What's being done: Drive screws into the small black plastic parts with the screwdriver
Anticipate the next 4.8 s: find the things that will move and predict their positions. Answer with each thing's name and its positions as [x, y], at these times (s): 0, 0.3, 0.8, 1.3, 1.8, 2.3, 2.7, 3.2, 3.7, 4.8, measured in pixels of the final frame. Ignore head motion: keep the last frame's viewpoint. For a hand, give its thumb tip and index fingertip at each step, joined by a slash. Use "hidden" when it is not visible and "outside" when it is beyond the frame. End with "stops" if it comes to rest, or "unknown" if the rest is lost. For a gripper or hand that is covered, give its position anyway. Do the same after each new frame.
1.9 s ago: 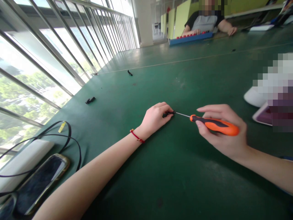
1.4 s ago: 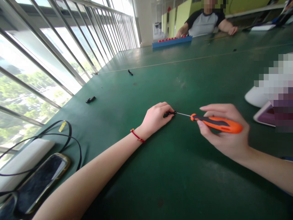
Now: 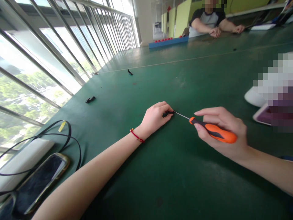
orange and black screwdriver: [207, 128] [207, 124] [208, 125] [210, 124] [209, 126] [208, 125] [207, 127] [209, 126] [209, 124] [202, 122]
right hand: [196, 126]/[197, 115] [195, 125]/[203, 109] [196, 125]/[200, 113] [195, 123]/[198, 112] [194, 125]/[196, 117] [194, 126]/[196, 116] [195, 126]/[204, 107] [194, 126]/[202, 107] [196, 122]/[202, 106] [192, 124]/[194, 120]

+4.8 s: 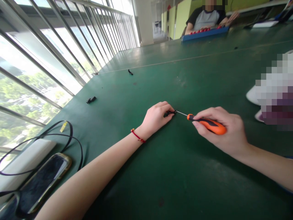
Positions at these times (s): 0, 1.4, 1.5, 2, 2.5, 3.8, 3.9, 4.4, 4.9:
orange and black screwdriver: [203, 122] [190, 120] [189, 120] [189, 120] [189, 121] [189, 121] [189, 121] [189, 121] [207, 122]
small black plastic part: [170, 112] [169, 111] [169, 111] [171, 113] [146, 103] [100, 111] [101, 111] [101, 111] [158, 107]
left hand: [172, 114]/[174, 114] [174, 113]/[172, 112] [173, 113]/[172, 112] [171, 115]/[171, 114] [146, 108]/[147, 106] [101, 112]/[98, 111] [101, 113]/[98, 111] [102, 113]/[99, 112] [159, 109]/[160, 107]
right hand: [194, 124]/[195, 120] [187, 128]/[181, 120] [186, 128]/[181, 121] [187, 128]/[181, 121] [186, 129]/[181, 122] [186, 129]/[181, 124] [187, 129]/[181, 123] [186, 129]/[181, 123] [197, 123]/[193, 122]

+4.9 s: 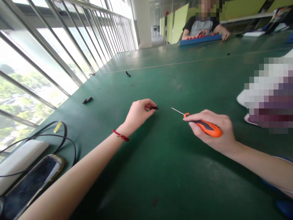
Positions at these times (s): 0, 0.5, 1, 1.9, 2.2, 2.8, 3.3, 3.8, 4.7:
small black plastic part: [154, 108] [166, 111] stops
left hand: [155, 110]/[156, 109] [167, 113]/[170, 112] stops
right hand: [190, 124]/[186, 123] [197, 121]/[197, 122] [194, 120]/[196, 119] [192, 120]/[194, 115] [194, 119]/[202, 103] [192, 122]/[194, 111] [193, 123]/[195, 114] [194, 119]/[195, 114] [193, 120]/[195, 111]

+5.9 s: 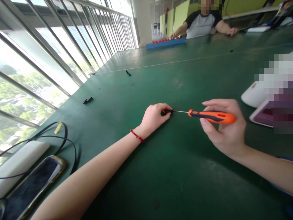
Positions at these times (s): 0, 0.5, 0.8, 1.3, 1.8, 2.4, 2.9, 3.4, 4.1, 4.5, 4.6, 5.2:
orange and black screwdriver: [206, 116] [206, 119] [205, 124] [206, 123] [206, 124] [205, 113] [206, 123] stops
right hand: [199, 120]/[204, 107] [198, 122]/[203, 108] [196, 123]/[200, 109] [196, 122]/[201, 105] [196, 122]/[201, 102] [198, 120]/[206, 104] [197, 121]/[199, 114] [199, 121]/[200, 114] [197, 121]/[198, 114] [198, 120]/[203, 107] [198, 121]/[199, 113] [198, 119]/[199, 115]

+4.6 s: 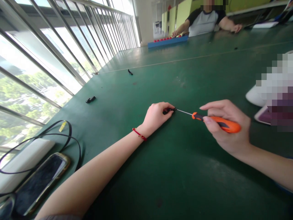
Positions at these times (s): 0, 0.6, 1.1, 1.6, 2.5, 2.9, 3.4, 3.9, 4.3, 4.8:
orange and black screwdriver: [209, 120] [209, 120] [210, 119] [210, 117] [209, 113] [209, 120] [210, 121] [209, 121] [208, 111] [208, 119]

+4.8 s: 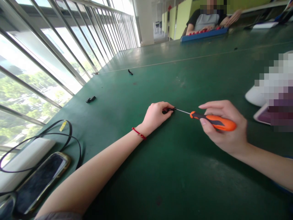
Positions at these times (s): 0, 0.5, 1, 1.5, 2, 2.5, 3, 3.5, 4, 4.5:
orange and black screwdriver: [207, 119] [207, 121] [208, 120] [208, 110] [207, 118] [208, 120] [208, 119] [209, 117] [209, 115] [210, 99]
right hand: [199, 121]/[201, 110] [199, 120]/[198, 119] [199, 119]/[203, 106] [202, 117]/[218, 95] [200, 119]/[205, 105] [201, 118]/[202, 111] [201, 119]/[204, 105] [201, 118]/[208, 99] [202, 116]/[212, 95] [203, 105]/[221, 85]

